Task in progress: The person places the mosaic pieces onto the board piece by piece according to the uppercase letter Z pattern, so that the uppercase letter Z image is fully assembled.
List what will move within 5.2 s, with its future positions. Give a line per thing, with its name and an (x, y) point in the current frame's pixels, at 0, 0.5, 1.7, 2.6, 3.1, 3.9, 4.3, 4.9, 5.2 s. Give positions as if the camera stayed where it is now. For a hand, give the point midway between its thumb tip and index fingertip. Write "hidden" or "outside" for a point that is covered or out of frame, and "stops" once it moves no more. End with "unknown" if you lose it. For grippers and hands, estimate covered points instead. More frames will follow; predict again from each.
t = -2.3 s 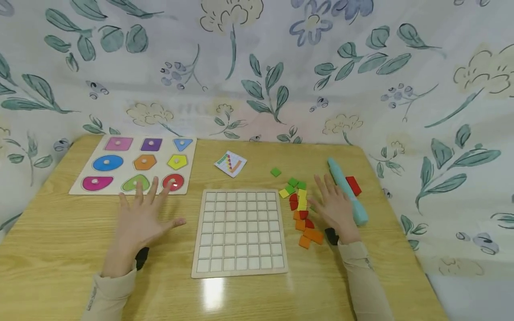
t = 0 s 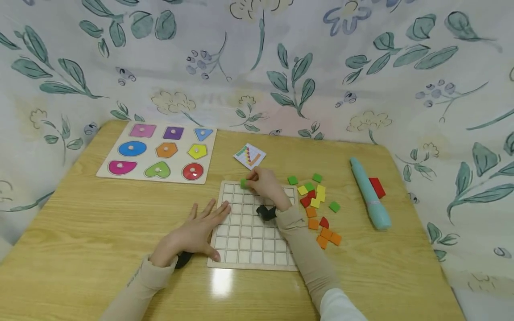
green square tile: (292, 180) (292, 180) (293, 181) (251, 189) stops
right hand: (241, 182) (237, 184) (287, 180) (247, 186) (244, 187) (262, 172) (319, 166) (308, 176) (301, 174)

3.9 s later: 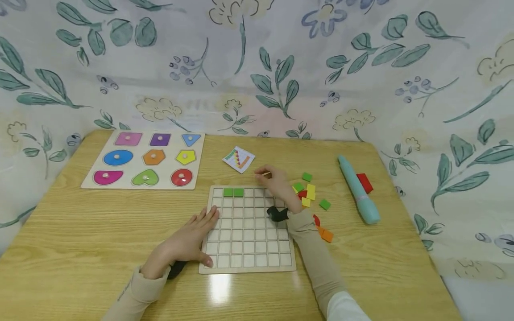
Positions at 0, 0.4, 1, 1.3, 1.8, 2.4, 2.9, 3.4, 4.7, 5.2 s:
green square tile: (307, 177) (307, 177) (304, 177) (300, 175) (252, 190) stops
green square tile: (299, 186) (299, 186) (299, 186) (299, 186) (299, 186) (299, 186) (299, 186) (294, 184) (258, 192) (259, 193)
right hand: (252, 174) (308, 165) (297, 176) (290, 174) (246, 185) (240, 194) (257, 185) (291, 182) (252, 188) (289, 179)

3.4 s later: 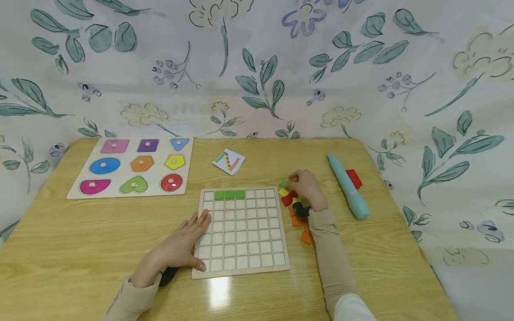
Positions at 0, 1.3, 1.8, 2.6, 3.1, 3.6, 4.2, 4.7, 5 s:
green square tile: (284, 183) (249, 193) stops
green square tile: (315, 202) (315, 202) (314, 200) (311, 196) (283, 186) (260, 192) stops
right hand: (282, 181) (243, 190) (280, 178) (305, 197) (280, 182) (256, 190) (253, 193) (284, 175) (288, 180)

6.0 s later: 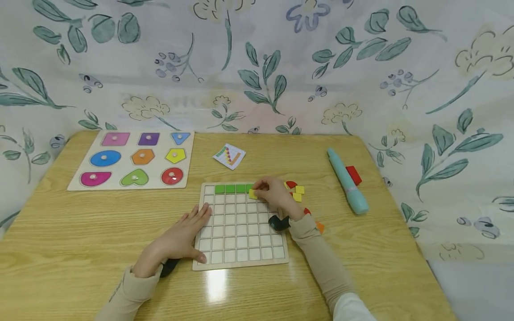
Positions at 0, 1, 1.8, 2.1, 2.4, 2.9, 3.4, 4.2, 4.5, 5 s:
yellow square tile: (283, 187) (283, 187) (284, 183) (250, 198) (240, 208) stops
yellow square tile: (300, 189) (300, 189) (300, 189) (300, 189) (300, 189) (300, 189) (300, 189) (303, 189) (301, 188) (231, 219)
right hand: (249, 191) (268, 185) (279, 181) (248, 196) (235, 205) (258, 190) (231, 207) (298, 189) (294, 186) (227, 214)

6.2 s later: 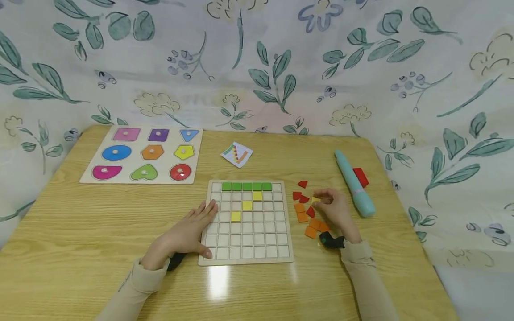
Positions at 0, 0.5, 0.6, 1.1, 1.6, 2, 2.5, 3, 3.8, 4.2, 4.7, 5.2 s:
yellow square tile: (316, 200) (313, 197) (314, 196) (315, 195) (276, 193) (223, 222) (224, 229) stops
orange square tile: (300, 208) (300, 208) (300, 208) (300, 208) (300, 208) (300, 208) (300, 208) (298, 207) (297, 206) (264, 209) (223, 239) (224, 240)
right hand: (309, 197) (303, 195) (304, 195) (307, 193) (267, 196) (219, 224) (219, 226) (263, 202) (288, 205) (257, 207) (216, 238) (246, 218)

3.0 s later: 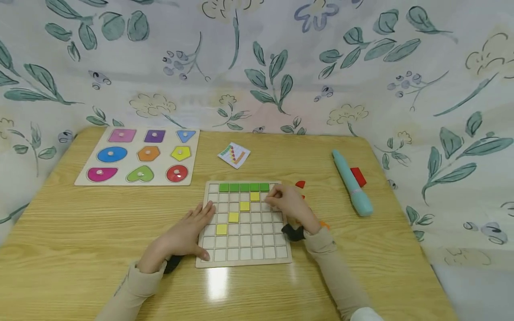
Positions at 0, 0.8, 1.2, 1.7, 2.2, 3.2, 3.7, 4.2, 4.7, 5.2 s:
orange square tile: (296, 208) (294, 207) (262, 210) (220, 241) stops
orange square tile: (299, 217) (299, 217) (299, 217) (299, 217) (299, 217) (287, 207) (234, 227) (226, 233) (233, 243) (233, 243)
right hand: (261, 203) (286, 206) (255, 208) (214, 240) (244, 220) (282, 209) (229, 223) (220, 229) (226, 241) (226, 239)

